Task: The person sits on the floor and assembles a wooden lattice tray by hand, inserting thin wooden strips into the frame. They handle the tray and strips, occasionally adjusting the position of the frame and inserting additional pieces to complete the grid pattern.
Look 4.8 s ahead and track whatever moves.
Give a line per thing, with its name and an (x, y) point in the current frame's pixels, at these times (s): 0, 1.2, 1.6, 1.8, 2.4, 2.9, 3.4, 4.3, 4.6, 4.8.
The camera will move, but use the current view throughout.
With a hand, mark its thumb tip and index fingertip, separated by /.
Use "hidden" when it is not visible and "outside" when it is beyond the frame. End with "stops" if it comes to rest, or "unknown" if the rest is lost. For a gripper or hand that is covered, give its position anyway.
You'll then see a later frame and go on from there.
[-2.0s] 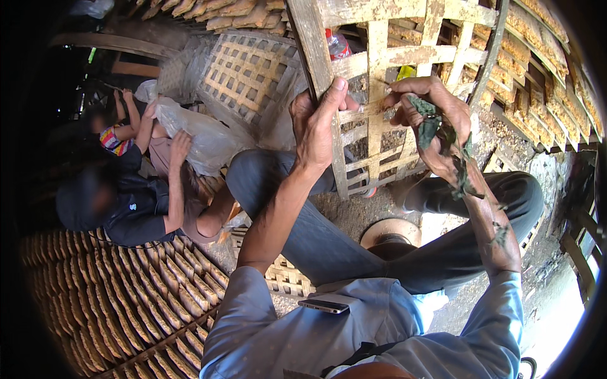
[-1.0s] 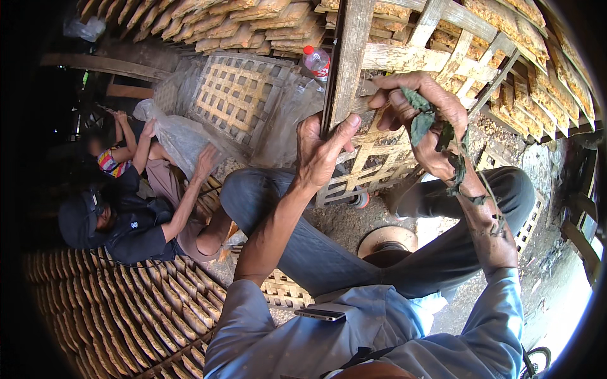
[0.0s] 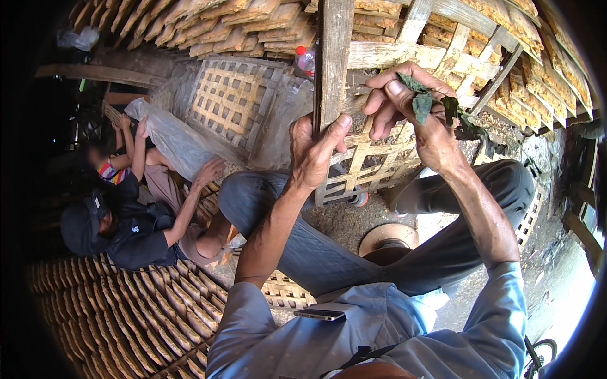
woven bamboo lattice tray: (391, 104) (376, 86) (374, 83) (369, 77) (352, 74) (361, 74) (362, 81) (340, 66) (294, 65) (285, 56)
thin twig with green leaves: (450, 110) (467, 111) (501, 78) (519, 81) (503, 76) (487, 102) (463, 92) (526, 63) (503, 57) (513, 40)
left hand: (345, 117)/(348, 130) (325, 109)/(331, 126) (325, 111)/(331, 132) (311, 107)/(320, 127) (282, 103)/(286, 126) (292, 106)/(298, 124) (303, 105)/(312, 120) (268, 103)/(276, 127) (220, 103)/(244, 118) (217, 99)/(239, 89)
right hand: (388, 80)/(368, 89) (411, 68)/(406, 61) (465, 39)/(448, 34) (485, 32)/(473, 25) (471, 38)/(468, 24) (475, 56)/(469, 27) (465, 67)/(460, 34) (505, 50)/(490, 42) (486, 43)/(466, 51) (481, 39)/(468, 56)

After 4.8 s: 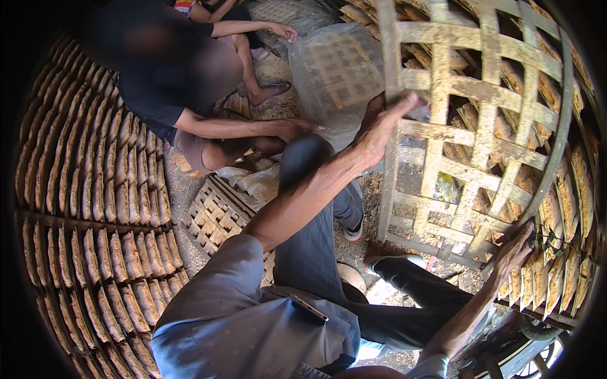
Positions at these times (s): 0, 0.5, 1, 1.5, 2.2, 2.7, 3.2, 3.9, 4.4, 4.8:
woven bamboo lattice tray: (469, 133) (477, 111) (343, 7) (347, 71) (341, 89) stops
thin twig with green leaves: (545, 242) (560, 250) (535, 234) (525, 223) (514, 220) (527, 199) (525, 170) hidden hidden (473, 124)
left hand: (413, 96)/(415, 102) (400, 91)/(404, 100) (296, 32)/(303, 42) (317, 83)/(317, 88) (371, 122)/(371, 114) (516, 224)/(520, 197) (511, 192)/(509, 179) (492, 161)/(488, 151) (472, 125)/(471, 122) (472, 133)/(469, 130)
right hand: (532, 226)/(516, 225) (559, 241)/(555, 217) (521, 216)/(511, 201) (501, 211)/(491, 208) (499, 215)/(493, 213) (503, 209)/(503, 211) (506, 197)/(502, 195) (495, 223)/(493, 201) (464, 244)/(472, 216) (463, 247)/(474, 219)

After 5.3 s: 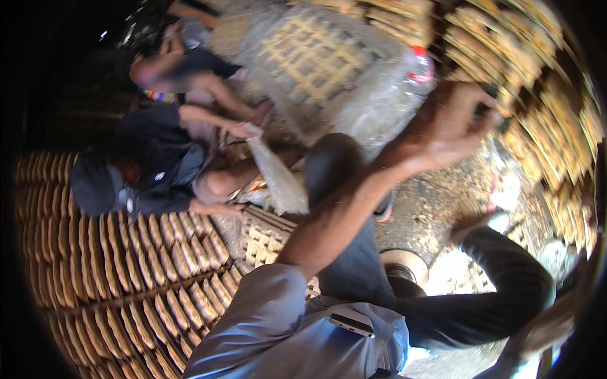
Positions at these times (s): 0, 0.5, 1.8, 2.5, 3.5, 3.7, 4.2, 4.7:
thin twig with green leaves: (488, 99) (524, 142) (512, 128) (515, 138) (522, 150) (523, 147) (527, 157) (519, 143)
left hand: (495, 120)/(482, 112) (507, 160)/(504, 141) (509, 165)/(506, 144) (503, 173)/(502, 149) (495, 168)/(497, 153) (495, 172)/(494, 160) (504, 182)/(500, 162) (499, 166)/(493, 152)
right hand: (522, 222)/(533, 183) (541, 174)/(549, 141) (529, 147)/(524, 137) (529, 151)/(523, 140) (522, 156)/(520, 143) (521, 151)/(519, 140) stops

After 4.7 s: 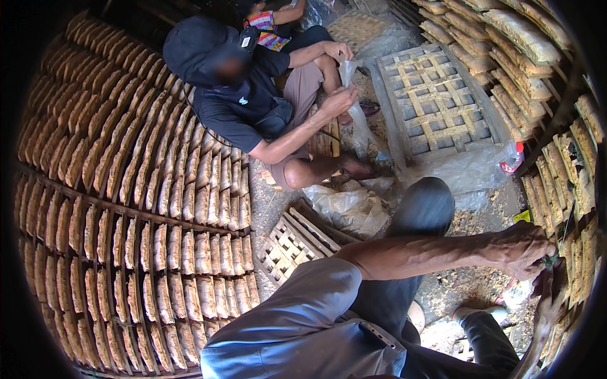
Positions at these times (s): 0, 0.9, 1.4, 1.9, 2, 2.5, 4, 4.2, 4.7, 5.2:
thin twig with green leaves: (552, 258) (560, 229) (552, 226) (553, 226) (550, 220) (551, 231) (533, 248) (539, 246) (533, 251) (536, 242)
left hand: (534, 268)/(534, 255) (545, 254)/(546, 241) (536, 250)/(530, 256) (535, 245)/(535, 229) (534, 240)/(536, 222) (532, 247)/(531, 233) (520, 257)/(523, 245) (531, 244)/(532, 239) (534, 254)/(533, 250) (537, 248)/(539, 241)
right hand: (552, 264)/(555, 256) (550, 259)/(545, 256) (548, 266)/(561, 246) (558, 270)/(559, 262) (563, 267)/(564, 260) (563, 265)/(565, 258) (539, 266)/(542, 257) (539, 265)/(543, 255) (549, 259)/(549, 257) (538, 265)/(539, 257)

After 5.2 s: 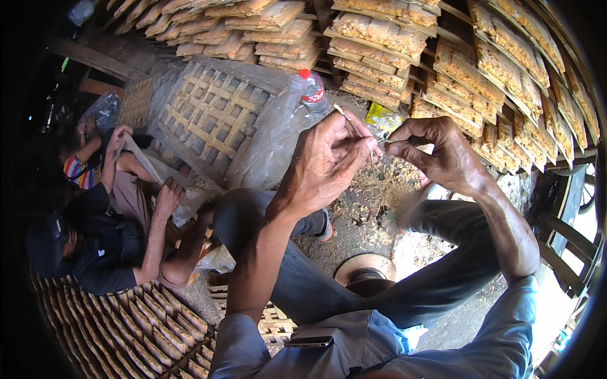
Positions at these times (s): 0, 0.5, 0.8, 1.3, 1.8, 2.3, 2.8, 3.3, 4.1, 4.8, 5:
thin twig with green leaves: (368, 140) (390, 134) (347, 142) (351, 150) (337, 143) (367, 154) (375, 176) (348, 155) (365, 168) (357, 145) (344, 141)
left hand: (373, 144)/(369, 137) (379, 139)/(372, 130) (351, 141)/(346, 133) (346, 134)/(340, 129) (328, 122)/(324, 117) (371, 153)/(366, 142) (378, 159)/(371, 161) (349, 133)/(345, 134) (372, 160)/(369, 158) (352, 132)/(352, 131) (314, 110)/(317, 108)
right hand: (396, 152)/(389, 145) (408, 157)/(397, 134) (399, 120)/(393, 133) (407, 134)/(388, 125) (412, 132)/(402, 114) (390, 160)/(378, 149) (393, 161)/(400, 158) (421, 132)/(413, 123) (424, 116)/(420, 116) (389, 156)/(382, 150) (394, 170)/(379, 166)

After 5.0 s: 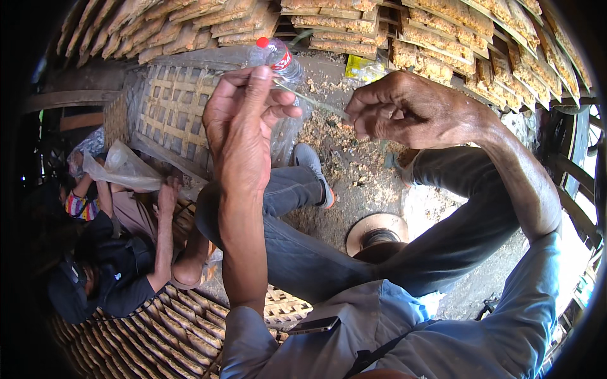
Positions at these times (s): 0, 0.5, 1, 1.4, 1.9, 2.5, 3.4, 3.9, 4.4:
thin twig with green leaves: (308, 99) (273, 80) (320, 77) (347, 128) (332, 100) (260, 73) (255, 70) (254, 60) (234, 62)
left hand: (260, 72)/(265, 69) (322, 80)/(338, 82) (337, 91)/(345, 112) (345, 100)/(348, 122) (318, 79)/(329, 89) (225, 64)/(256, 70) (260, 74)/(278, 92) (263, 68)/(285, 88) (241, 70)/(256, 90)
right hand: (379, 121)/(360, 120) (370, 108)/(352, 100) (364, 111)/(355, 102) (375, 81)/(362, 75) (366, 121)/(361, 124) (375, 109)/(370, 93) (396, 137)/(383, 142) (350, 142)/(343, 132) (334, 157)/(326, 127)

